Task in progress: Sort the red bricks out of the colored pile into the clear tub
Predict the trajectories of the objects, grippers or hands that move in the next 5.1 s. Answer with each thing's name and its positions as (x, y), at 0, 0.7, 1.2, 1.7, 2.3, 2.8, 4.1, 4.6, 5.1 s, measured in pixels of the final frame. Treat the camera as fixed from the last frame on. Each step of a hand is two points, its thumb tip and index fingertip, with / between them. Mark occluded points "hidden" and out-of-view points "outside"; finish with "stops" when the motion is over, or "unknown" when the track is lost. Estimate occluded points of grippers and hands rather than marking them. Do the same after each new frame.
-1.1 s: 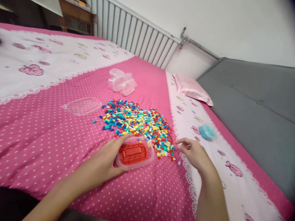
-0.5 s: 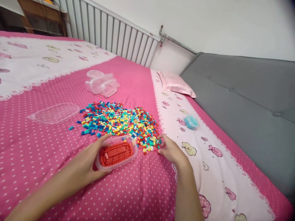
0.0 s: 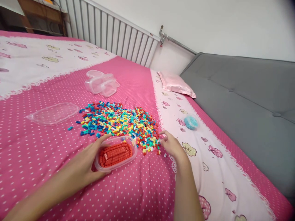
clear plastic tub of red bricks: (116, 153) (116, 154) (116, 154) (117, 154) (116, 155) (114, 158) (112, 162) stops
left hand: (109, 165)/(110, 137) (108, 165)/(110, 137) (108, 165)/(110, 137) (109, 165)/(110, 137) (109, 168)/(112, 138) (112, 171)/(114, 139) (112, 176)/(113, 144) stops
right hand: (161, 140)/(158, 135) (155, 137)/(154, 127) (159, 140)/(157, 137) (160, 142)/(157, 139) (157, 136)/(154, 133) (130, 152)/(124, 147) (133, 155)/(126, 151) (133, 156)/(126, 154) (133, 156)/(126, 155)

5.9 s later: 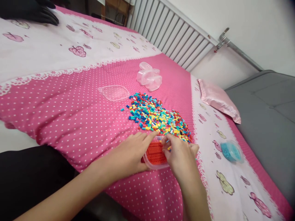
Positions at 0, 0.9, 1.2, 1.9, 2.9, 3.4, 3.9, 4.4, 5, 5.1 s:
clear plastic tub of red bricks: (156, 153) (157, 153) (156, 153) (157, 153) (157, 153) (157, 153) (157, 153) (158, 153) (160, 149) (160, 148)
left hand: (155, 164)/(161, 136) (155, 165)/(160, 136) (156, 165)/(160, 136) (157, 165)/(160, 136) (156, 165)/(161, 136) (155, 164)/(160, 136) (155, 165)/(160, 137) (155, 164)/(160, 136) (156, 157)/(163, 133) (155, 156)/(163, 132)
right hand: (168, 149)/(162, 145) (171, 150)/(164, 146) (171, 149)/(163, 146) (169, 148)/(163, 145) (171, 150)/(165, 147) (171, 149)/(164, 146) (170, 148)/(164, 145) (173, 146)/(169, 144) (204, 144)/(200, 136) (201, 141)/(198, 132)

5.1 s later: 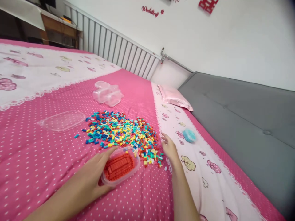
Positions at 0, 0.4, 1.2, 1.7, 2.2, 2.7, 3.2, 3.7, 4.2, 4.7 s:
clear plastic tub of red bricks: (120, 166) (120, 165) (120, 166) (120, 167) (120, 168) (120, 168) (123, 169) (122, 171) stops
left hand: (117, 177)/(121, 149) (113, 175)/(116, 148) (109, 177)/(117, 149) (108, 180)/(117, 149) (108, 182)/(118, 150) (108, 182)/(118, 151) (114, 182)/(119, 152) (120, 185)/(119, 155) (119, 188)/(121, 158) (119, 188)/(121, 158)
right hand: (163, 141)/(161, 133) (159, 139)/(154, 134) (153, 137)/(150, 139) (145, 124)/(147, 122) (144, 122)/(147, 119) (139, 131)/(140, 131) (135, 155)/(131, 150) (133, 157)/(127, 154) stops

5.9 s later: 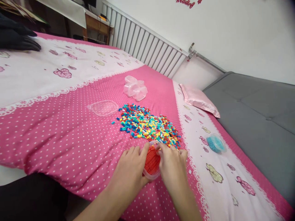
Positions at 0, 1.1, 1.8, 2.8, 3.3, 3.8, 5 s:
left hand: (151, 173)/(150, 146) (150, 171)/(151, 146) (146, 167)/(153, 141) (139, 165)/(150, 141) (139, 165)/(151, 142) (136, 166)/(150, 142) (138, 173)/(150, 144)
right hand: (163, 151)/(155, 146) (166, 151)/(158, 150) (193, 141)/(185, 138) (190, 144)/(184, 140) (177, 137)/(175, 130) (173, 136)/(170, 129) (168, 127)/(166, 125)

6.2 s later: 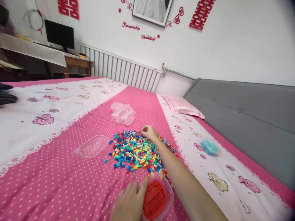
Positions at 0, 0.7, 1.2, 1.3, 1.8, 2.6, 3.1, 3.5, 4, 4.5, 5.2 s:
clear plastic tub of red bricks: (156, 198) (156, 197) (160, 199) (160, 198) (159, 201) (161, 201) (161, 200) (161, 201) (160, 201) (160, 199) (158, 204)
left hand: (140, 219)/(147, 179) (149, 217)/(151, 177) (152, 214)/(153, 178) (153, 214)/(153, 177) (153, 217)/(155, 182) (152, 219)/(155, 183) (152, 219)/(155, 182) (153, 218)/(155, 182) (151, 218)/(155, 182) (153, 218)/(154, 180) (152, 196)/(154, 200)
right hand: (139, 130)/(141, 127) (171, 157)/(166, 152) (172, 187)/(164, 181) (174, 190)/(166, 186) (169, 194)/(166, 191) (170, 191)/(167, 192) (172, 192)/(167, 197) (171, 191)/(169, 193) (169, 192)/(170, 195) (175, 191)/(175, 195) (159, 201)/(156, 199)

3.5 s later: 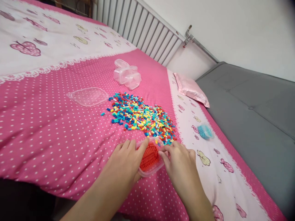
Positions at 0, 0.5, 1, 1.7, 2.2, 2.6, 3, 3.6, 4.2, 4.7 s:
left hand: (140, 167)/(148, 142) (138, 167)/(148, 142) (140, 168)/(147, 141) (145, 151)/(146, 154) (135, 142)/(138, 146) (134, 144)/(138, 147) (138, 147)/(139, 151) (141, 151)/(142, 155) stops
right hand: (162, 152)/(159, 153) (159, 153)/(159, 155) (166, 152)/(166, 156) (151, 156)/(149, 154) (148, 105)/(150, 105) (152, 106)/(152, 105) (165, 149)/(159, 141) (162, 151)/(157, 153) (161, 148)/(157, 151) (159, 148)/(155, 150)

